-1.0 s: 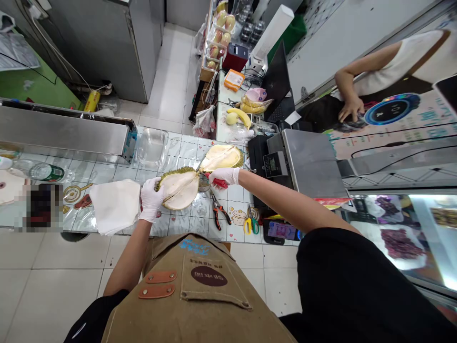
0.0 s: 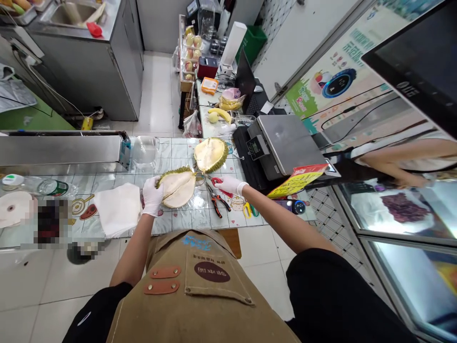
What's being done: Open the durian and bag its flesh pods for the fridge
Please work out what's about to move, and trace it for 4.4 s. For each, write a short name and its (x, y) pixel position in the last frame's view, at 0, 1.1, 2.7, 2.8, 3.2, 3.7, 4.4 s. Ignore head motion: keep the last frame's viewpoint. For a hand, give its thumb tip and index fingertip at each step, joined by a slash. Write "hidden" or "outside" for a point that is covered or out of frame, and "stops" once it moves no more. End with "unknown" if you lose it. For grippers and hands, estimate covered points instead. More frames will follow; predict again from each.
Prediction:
red-handled pliers: (218, 184) (236, 198) (226, 185) stops
durian section with flesh: (176, 188) (178, 187) (177, 184) (178, 183) (175, 189) (175, 195) (180, 201)
long durian husk wedge: hidden hidden hidden hidden (192, 189) (209, 197) (261, 189)
left hand: (161, 184)/(161, 179) (164, 188)/(160, 180) (163, 184)/(161, 180) (163, 187)/(160, 183) (165, 192)/(162, 189) (162, 196)/(161, 192) (169, 198)/(167, 194)
right hand: (216, 185)/(218, 190) (229, 196)/(232, 203) unknown

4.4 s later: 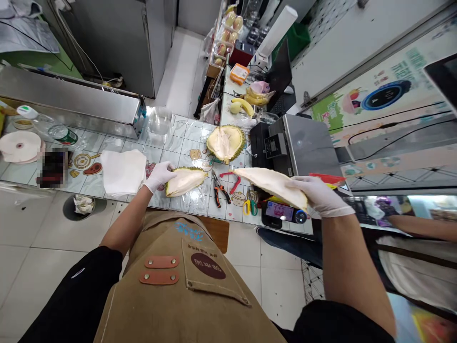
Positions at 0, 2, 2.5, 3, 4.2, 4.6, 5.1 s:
left hand: (175, 174)/(174, 171) (74, 260)/(81, 256) (89, 252)/(95, 249) (85, 245)/(90, 246) (175, 175)/(172, 170) (178, 184)/(173, 181) (186, 180)/(184, 169)
right hand: (283, 185)/(285, 186) (171, 222)/(168, 222) (186, 248)/(183, 248) unknown

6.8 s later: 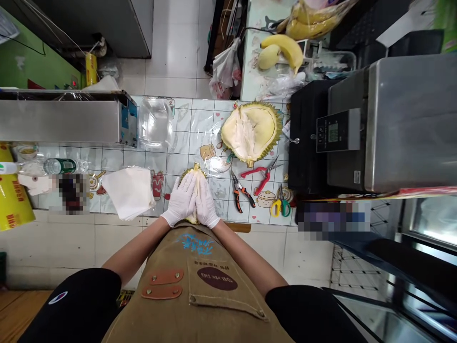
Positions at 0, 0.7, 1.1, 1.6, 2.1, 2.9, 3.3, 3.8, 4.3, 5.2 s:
durian section with flesh: (193, 192) (194, 193) (192, 193) (190, 191) (189, 193) (183, 196) (192, 195) (192, 195) (194, 195) (189, 192)
empty durian husk piece: hidden hidden hidden hidden hidden (205, 192) (215, 190) (228, 187) (237, 225) (180, 247)
left hand: (193, 194)/(197, 175) (192, 195)/(194, 178) (191, 194)/(193, 177) (189, 192)/(192, 175) (187, 190)/(191, 174) (186, 190)/(191, 173) (187, 189)/(189, 173) (197, 192)/(190, 170) (199, 200)/(197, 172) (135, 254)/(143, 235)

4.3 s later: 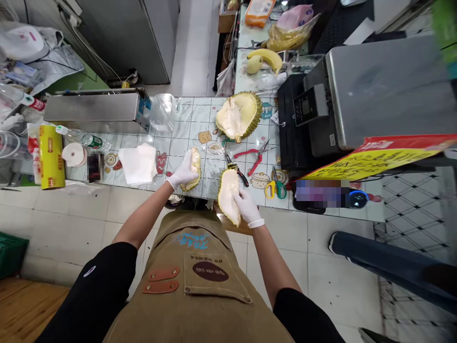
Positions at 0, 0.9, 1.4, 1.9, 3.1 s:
empty durian husk piece: (229, 196) (178, 224) (149, 209) hidden hidden
left hand: (196, 174)/(195, 149) (136, 199)/(145, 190) (127, 256)/(133, 263) (174, 184)/(174, 182) (191, 172)/(190, 175)
right hand: (231, 191)/(230, 195) (171, 223)/(173, 226) (173, 214)/(176, 215) (198, 184)/(200, 180) (203, 172)/(202, 175)

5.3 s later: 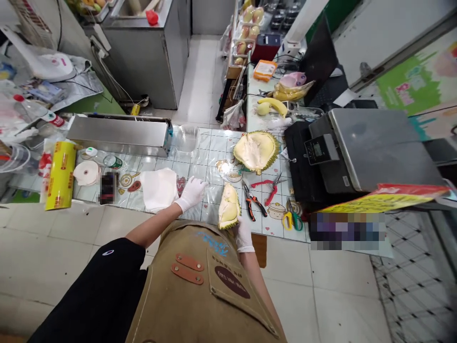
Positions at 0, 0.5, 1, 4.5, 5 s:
durian section with flesh: (228, 207) (228, 194) (202, 185) (165, 238) hidden
white wrapping paper sheet: (159, 189) (160, 188) (155, 190) hidden (140, 252)
yellow durian flesh pods: (227, 210) (226, 198) (197, 188) hidden (133, 261)
left hand: (201, 191)/(205, 188) (148, 191)/(143, 189) (145, 189)/(146, 193) unknown
right hand: (234, 213)/(230, 214) (232, 204)/(228, 200) (205, 190)/(207, 191) (151, 237)/(157, 231) (146, 227)/(148, 225)

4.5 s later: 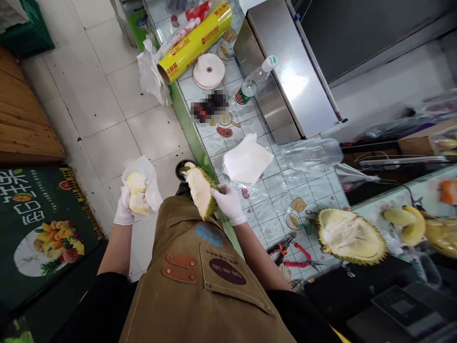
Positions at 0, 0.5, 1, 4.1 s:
white wrapping paper sheet: hidden (183, 182) (245, 194) (271, 219)
yellow durian flesh pods: hidden (176, 183) (236, 190) (270, 216)
right hand: (208, 188)/(213, 187) (215, 177)/(212, 176) (294, 217)/(297, 203) unknown

